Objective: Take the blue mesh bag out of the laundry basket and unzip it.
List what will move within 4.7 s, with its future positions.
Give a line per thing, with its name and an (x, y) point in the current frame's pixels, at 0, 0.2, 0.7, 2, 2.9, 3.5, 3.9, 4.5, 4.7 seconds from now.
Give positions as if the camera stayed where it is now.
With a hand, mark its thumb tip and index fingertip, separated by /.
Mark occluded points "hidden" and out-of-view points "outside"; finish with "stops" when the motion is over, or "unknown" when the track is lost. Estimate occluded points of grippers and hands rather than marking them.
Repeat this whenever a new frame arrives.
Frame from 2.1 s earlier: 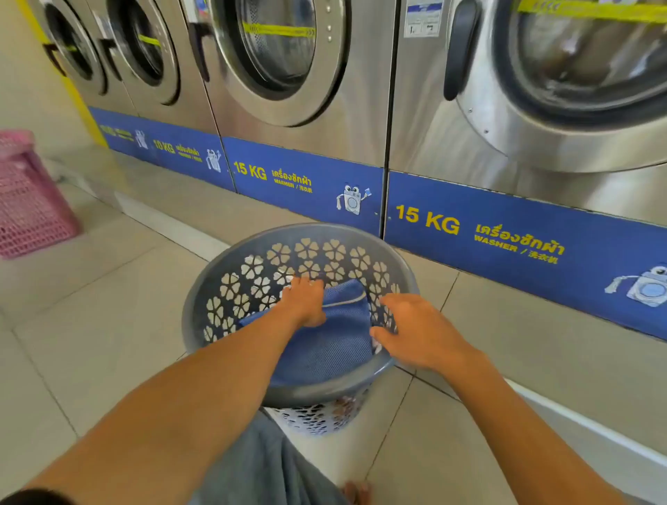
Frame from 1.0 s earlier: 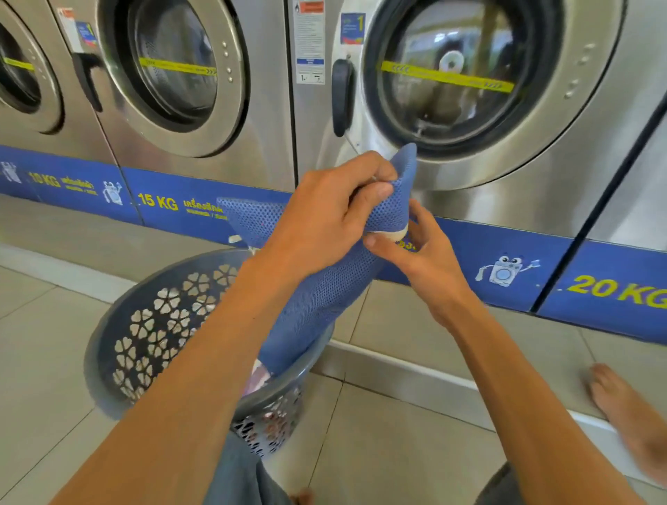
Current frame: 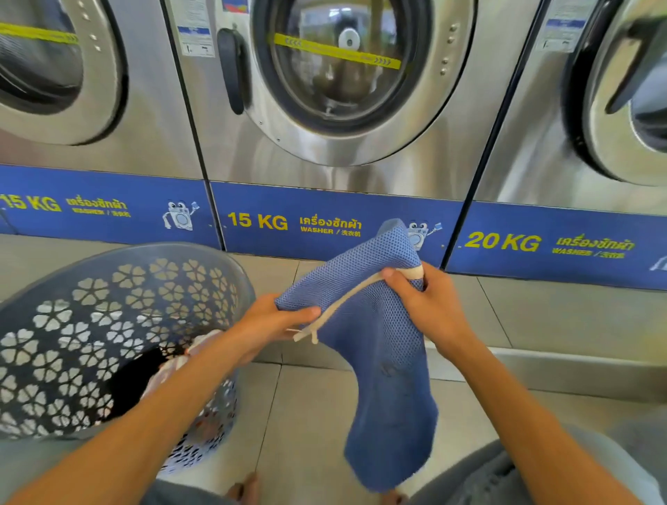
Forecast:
blue mesh laundry bag: (384, 349) (379, 337) (329, 359) (309, 380) (339, 369) (328, 377) (331, 374) (356, 401) (358, 393)
left hand: (320, 308)/(318, 303) (329, 334)/(322, 323) (302, 316)/(306, 315) (306, 339)/(312, 321) (321, 333)/(317, 322) (298, 305)/(296, 302) (322, 328)/(323, 326) (321, 361)/(329, 357) (337, 377)/(332, 368)
right hand: (388, 269)/(387, 272) (383, 274)/(383, 284) (367, 324)/(387, 309) (317, 345)/(321, 352) (332, 331)/(335, 339) (399, 328)/(410, 330) (369, 325)/(375, 288) (332, 337)/(352, 339) (332, 343)/(344, 340)

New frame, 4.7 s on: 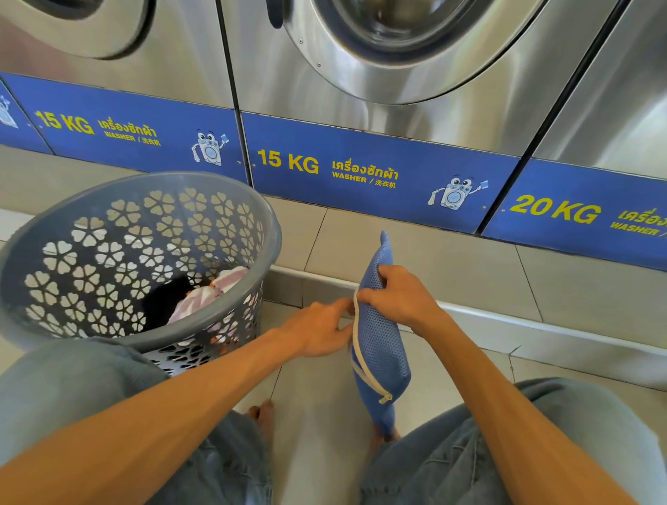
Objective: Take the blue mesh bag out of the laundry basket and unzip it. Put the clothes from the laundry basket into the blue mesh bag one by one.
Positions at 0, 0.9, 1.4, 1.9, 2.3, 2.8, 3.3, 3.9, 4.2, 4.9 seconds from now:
blue mesh laundry bag: (379, 344) (330, 341) (325, 344) (326, 341) (325, 341) (300, 319) (294, 301) (313, 311) (342, 341) (323, 371)
pink and white striped towel: (206, 295) (206, 295) (206, 295) (206, 295) (206, 295) (206, 295) (231, 302) (202, 170) (329, 254) (321, 315)
left hand: (359, 325)/(355, 316) (282, 332)/(291, 327) (287, 345)/(285, 325) (280, 338)/(283, 303) (311, 322)/(307, 308) (225, 233)/(243, 225) (232, 313)/(245, 293) (200, 173)/(214, 166) (308, 255)/(331, 244) (329, 339)/(326, 338)
right hand: (358, 292)/(371, 290) (371, 299)/(351, 274) (365, 333)/(339, 287) (372, 330)/(346, 277) (355, 322)/(337, 261) (323, 293)/(318, 242) (310, 287)/(312, 237) (333, 290)/(336, 245) (347, 291)/(347, 269) (361, 311)/(346, 270)

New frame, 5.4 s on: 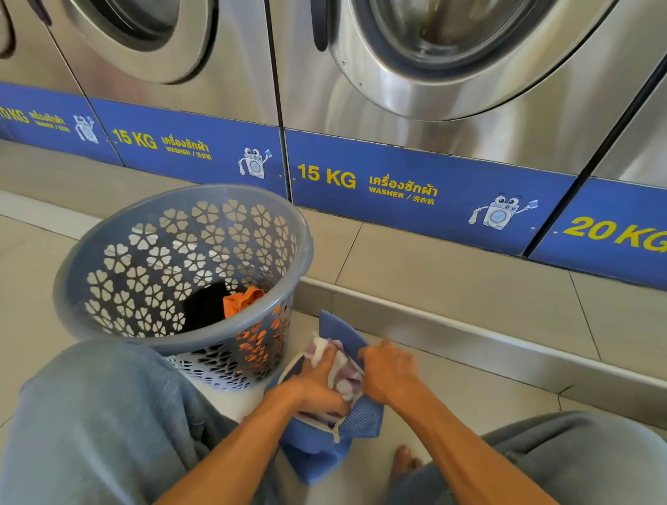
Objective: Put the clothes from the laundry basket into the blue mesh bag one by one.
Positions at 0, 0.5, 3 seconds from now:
blue mesh laundry bag: (331, 416) (351, 405) (336, 331)
pink and white striped towel: (336, 377) (330, 390) (323, 330)
orange cloth: (242, 303) (242, 303) (257, 321)
left hand: (344, 412)/(336, 342) (354, 385)/(357, 361) (276, 323)/(279, 308)
right hand: (365, 372)/(366, 360) (360, 350)/(349, 323) (347, 301)/(357, 274)

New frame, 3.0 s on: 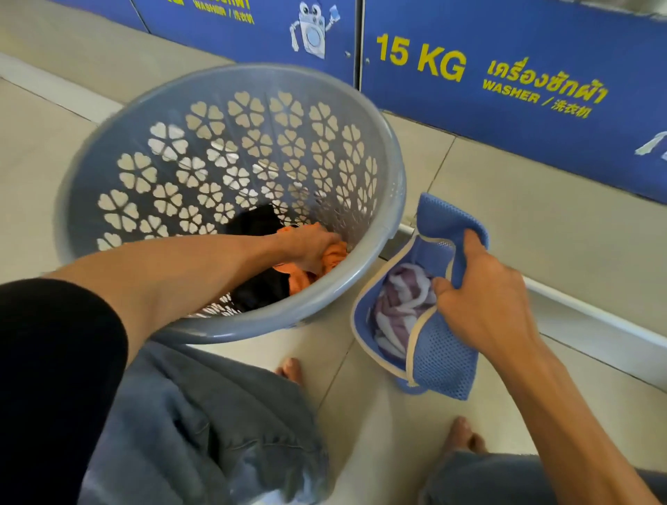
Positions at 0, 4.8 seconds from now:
blue mesh laundry bag: (422, 312) (408, 365)
orange cloth: (311, 262) (367, 355)
left hand: (333, 269)/(338, 250) (422, 360)/(411, 352)
right hand: (446, 275)/(466, 235) (458, 329)/(459, 278)

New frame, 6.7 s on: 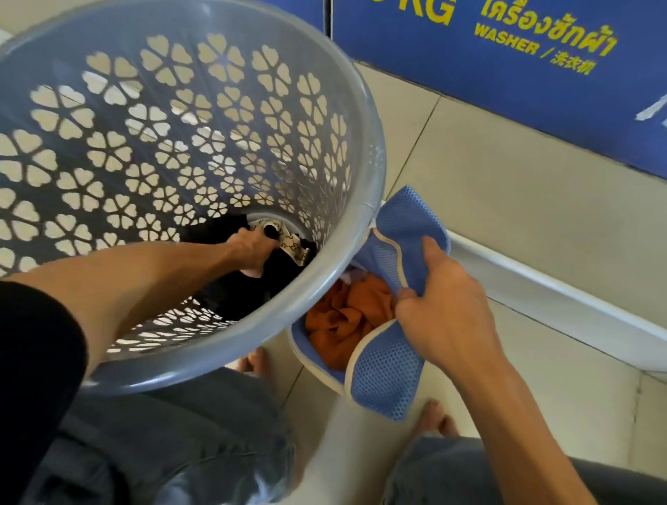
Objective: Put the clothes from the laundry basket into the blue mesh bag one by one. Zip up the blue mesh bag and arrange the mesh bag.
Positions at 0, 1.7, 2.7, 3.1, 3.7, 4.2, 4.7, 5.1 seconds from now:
blue mesh laundry bag: (377, 318) (401, 449) (407, 405) (402, 386) (406, 377) (431, 384) (457, 387) (446, 366)
black garment: (245, 269) (471, 474) (411, 381) (406, 376) (412, 355) (457, 320) stops
left hand: (267, 270)/(277, 244) (412, 313)/(421, 327) (424, 283)/(376, 248) (429, 345)/(431, 331) (423, 341)/(423, 318) (496, 383)/(509, 384) (543, 379)/(550, 357) (493, 420)/(465, 398)
right hand: (411, 290)/(418, 268) (487, 371)/(482, 363) (494, 372)/(485, 293) (496, 358)/(486, 290) (513, 359)/(500, 290) (563, 380)/(586, 327) (524, 431)/(515, 435) (543, 402)/(535, 410)

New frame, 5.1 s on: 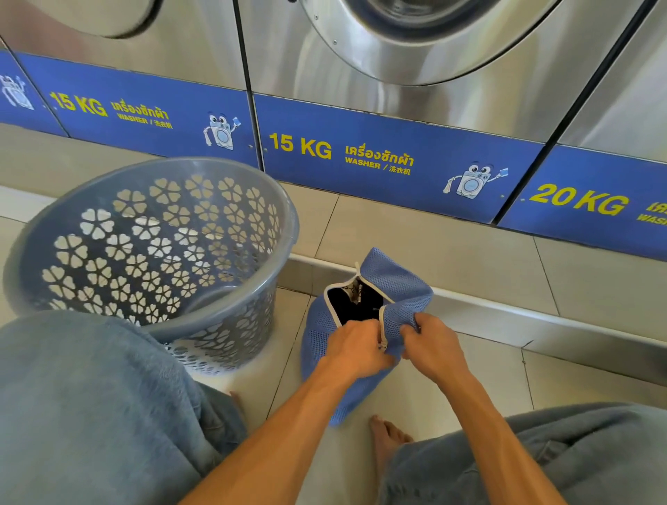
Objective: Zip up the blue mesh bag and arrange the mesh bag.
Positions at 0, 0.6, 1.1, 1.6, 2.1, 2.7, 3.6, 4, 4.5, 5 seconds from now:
blue mesh laundry bag: (356, 328) (361, 328) (359, 329) (359, 341) (357, 347) (353, 350) (379, 330) (365, 333) (358, 332) (378, 301)
left hand: (390, 354)/(374, 348) (382, 342)/(375, 350) (379, 344)/(378, 342) (336, 302)/(339, 302) (348, 318)/(350, 317) (324, 298)/(324, 294) (381, 297)/(375, 300) (384, 231)/(387, 215) (377, 334)/(336, 304) (380, 278)/(374, 267)
right hand: (408, 328)/(408, 338) (413, 318)/(413, 321) (391, 337)/(397, 335) (425, 347)/(427, 336) (360, 334)/(365, 336) (379, 330)/(383, 333) (432, 334)/(441, 344) (426, 322)/(409, 335) (411, 344)/(402, 360) (413, 319)/(426, 329)

